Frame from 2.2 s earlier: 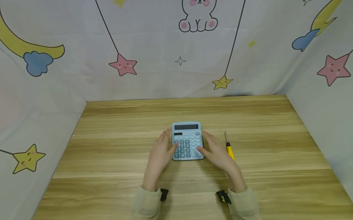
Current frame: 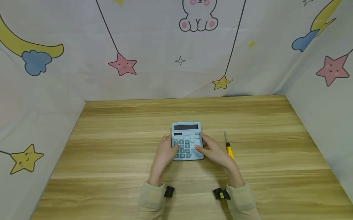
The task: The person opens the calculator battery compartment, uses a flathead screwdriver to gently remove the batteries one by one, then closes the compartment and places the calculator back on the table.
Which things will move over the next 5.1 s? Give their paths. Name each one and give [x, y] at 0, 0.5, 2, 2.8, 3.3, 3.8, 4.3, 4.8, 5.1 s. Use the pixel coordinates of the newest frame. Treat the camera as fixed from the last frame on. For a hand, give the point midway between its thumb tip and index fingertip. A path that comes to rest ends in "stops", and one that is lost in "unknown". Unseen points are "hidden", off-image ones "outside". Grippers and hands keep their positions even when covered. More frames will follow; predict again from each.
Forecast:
light blue calculator: [188, 141] [188, 141] [186, 140] [186, 141] [187, 140] [187, 138] [188, 136] stops
right hand: [194, 138] [194, 138] [196, 134] [197, 134] [197, 132] stops

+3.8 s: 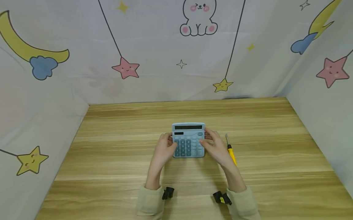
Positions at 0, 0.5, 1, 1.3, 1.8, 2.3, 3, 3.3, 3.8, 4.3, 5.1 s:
light blue calculator: [189, 140] [189, 138] [188, 136] [189, 135] [189, 134] [189, 132] [188, 132] [188, 132] [189, 134] [189, 137] [188, 139]
left hand: [172, 138] [172, 137] [171, 136] [171, 135] [172, 134] [173, 134] [175, 130] [175, 130] [174, 131] [175, 134] [173, 137]

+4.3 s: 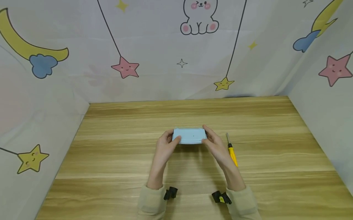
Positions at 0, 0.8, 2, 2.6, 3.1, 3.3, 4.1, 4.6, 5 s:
left hand: [175, 133] [173, 136] [172, 139] [173, 140] stops
right hand: [199, 131] [196, 135] [196, 139] [195, 141] [195, 142] [195, 142] [195, 142] [191, 141] [188, 142]

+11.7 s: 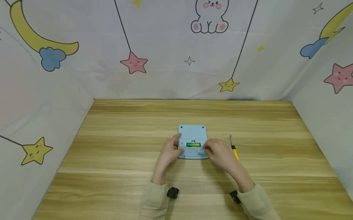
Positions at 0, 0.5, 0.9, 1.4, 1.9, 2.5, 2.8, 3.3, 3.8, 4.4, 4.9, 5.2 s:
light blue battery cover: [202, 153] [206, 157] [208, 160] [206, 161] [208, 165] stops
left hand: [179, 141] [179, 141] [180, 141] [177, 137] [177, 138] [177, 138] [177, 138] [176, 137] stops
right hand: [201, 149] [205, 154] [207, 155] [206, 155] [206, 159] [206, 159] [206, 159] [207, 155] [210, 148] [217, 144] [223, 145] [225, 147]

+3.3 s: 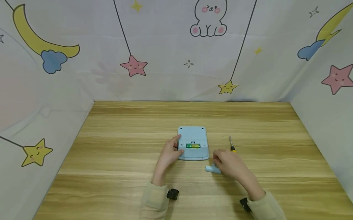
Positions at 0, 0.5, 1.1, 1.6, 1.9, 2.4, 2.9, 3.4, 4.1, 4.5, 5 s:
yellow-handled screwdriver: [233, 150] [233, 150] [233, 150] [233, 150] [233, 152] [234, 153] [233, 152] [234, 152] [231, 150] [230, 149] [226, 150]
right hand: [211, 160] [214, 152] [220, 148] [226, 148] [228, 151] [228, 155] [228, 155] [229, 154] [227, 152] [224, 150] [220, 151]

